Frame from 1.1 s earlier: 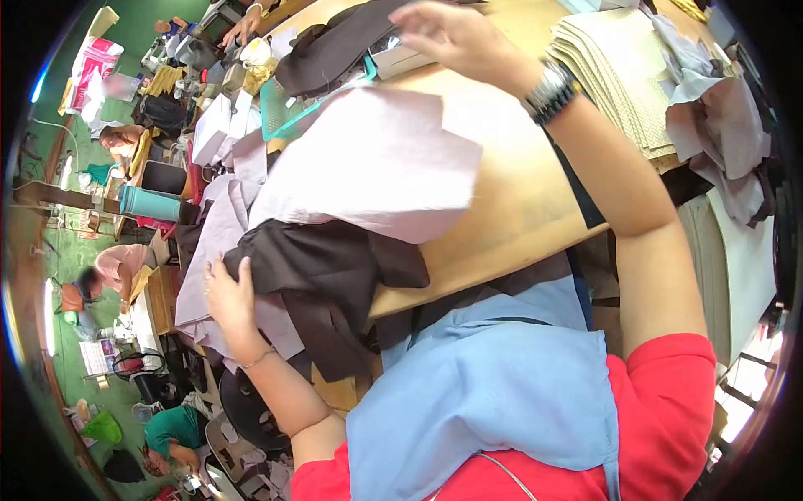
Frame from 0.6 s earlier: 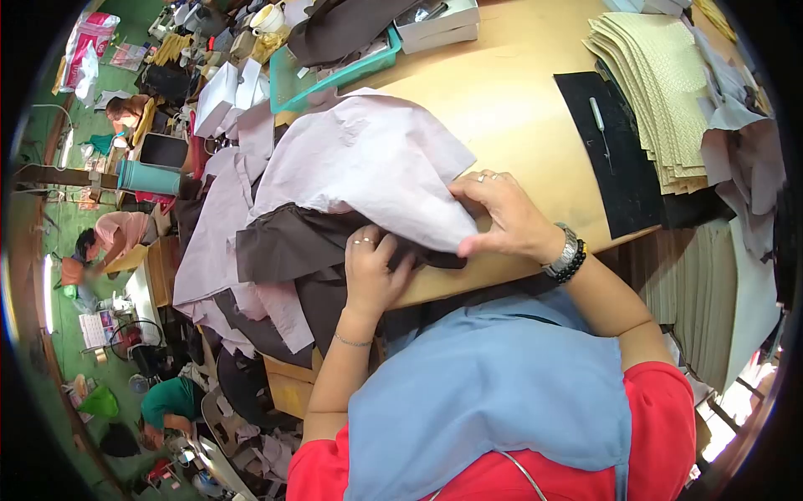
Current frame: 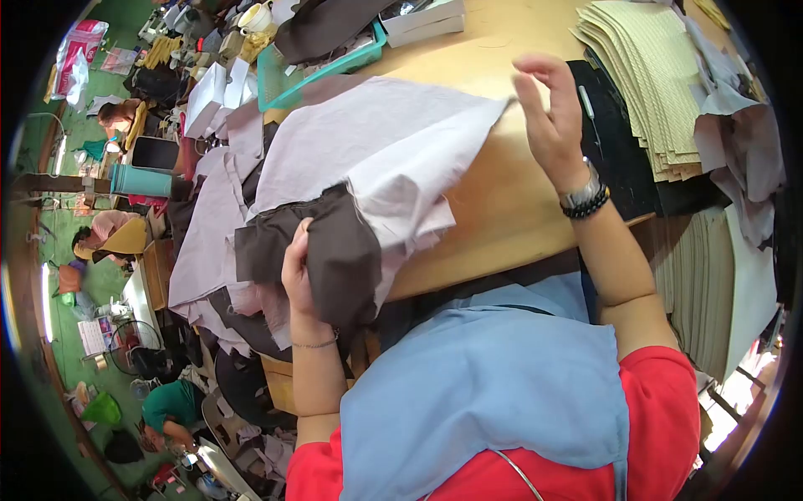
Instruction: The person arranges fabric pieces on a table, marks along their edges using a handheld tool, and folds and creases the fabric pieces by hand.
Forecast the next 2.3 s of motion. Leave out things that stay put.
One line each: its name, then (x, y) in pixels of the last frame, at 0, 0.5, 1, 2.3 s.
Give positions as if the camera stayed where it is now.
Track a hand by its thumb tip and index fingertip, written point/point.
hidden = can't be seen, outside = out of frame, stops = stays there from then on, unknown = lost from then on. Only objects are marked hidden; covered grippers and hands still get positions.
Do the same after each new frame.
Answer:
dark brown and pale lilac fabric piece: (355, 200) (343, 203) (378, 214) (335, 226)
left hand: (303, 238)/(321, 233) (281, 243)/(295, 219) (300, 211)/(298, 198) (210, 255)/(203, 256)
right hand: (510, 85)/(512, 71) (452, 174)/(441, 164) (533, 159)/(542, 143) (466, 263)/(445, 249)

